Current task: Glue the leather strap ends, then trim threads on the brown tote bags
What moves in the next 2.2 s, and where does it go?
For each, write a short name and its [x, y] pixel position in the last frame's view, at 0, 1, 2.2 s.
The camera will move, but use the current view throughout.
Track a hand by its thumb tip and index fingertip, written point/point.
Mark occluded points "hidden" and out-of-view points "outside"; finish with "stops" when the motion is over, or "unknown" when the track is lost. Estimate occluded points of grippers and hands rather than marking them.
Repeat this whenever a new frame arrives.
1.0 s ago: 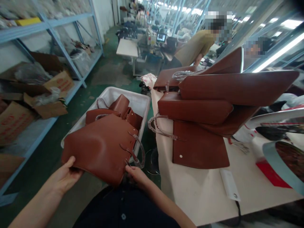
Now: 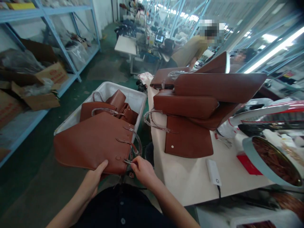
brown leather tote bag: [95, 143] [85, 142] [82, 133]
small metal thread snips: [129, 162] [111, 159] [104, 151]
left hand: [108, 161]/[108, 157] [93, 161]/[93, 156] [88, 147]/[86, 144]
right hand: [132, 164]/[132, 164] [116, 163]/[117, 160] [107, 154]/[109, 151]

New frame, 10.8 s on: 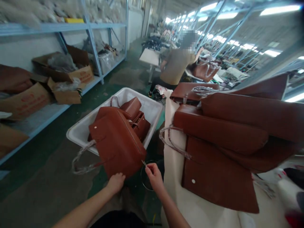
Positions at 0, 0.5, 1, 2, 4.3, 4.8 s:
brown leather tote bag: [117, 143] [118, 140] [117, 140] [103, 130] [167, 115] [167, 115]
small metal thread snips: [144, 163] [125, 171] [119, 175] [103, 134] [211, 185] outside
left hand: [126, 181]/[125, 177] [115, 172]/[114, 170] [115, 172]/[114, 174] [92, 130]/[92, 128] unknown
right hand: [147, 167]/[147, 167] [126, 172]/[126, 171] [122, 179]/[122, 176] [105, 136]/[105, 134] [215, 187]/[208, 179] outside/[235, 221]

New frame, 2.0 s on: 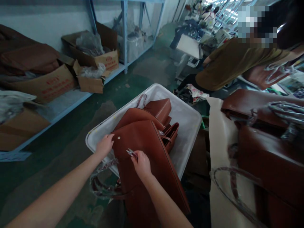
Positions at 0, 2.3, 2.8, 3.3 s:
brown leather tote bag: [145, 171] outside outside hidden

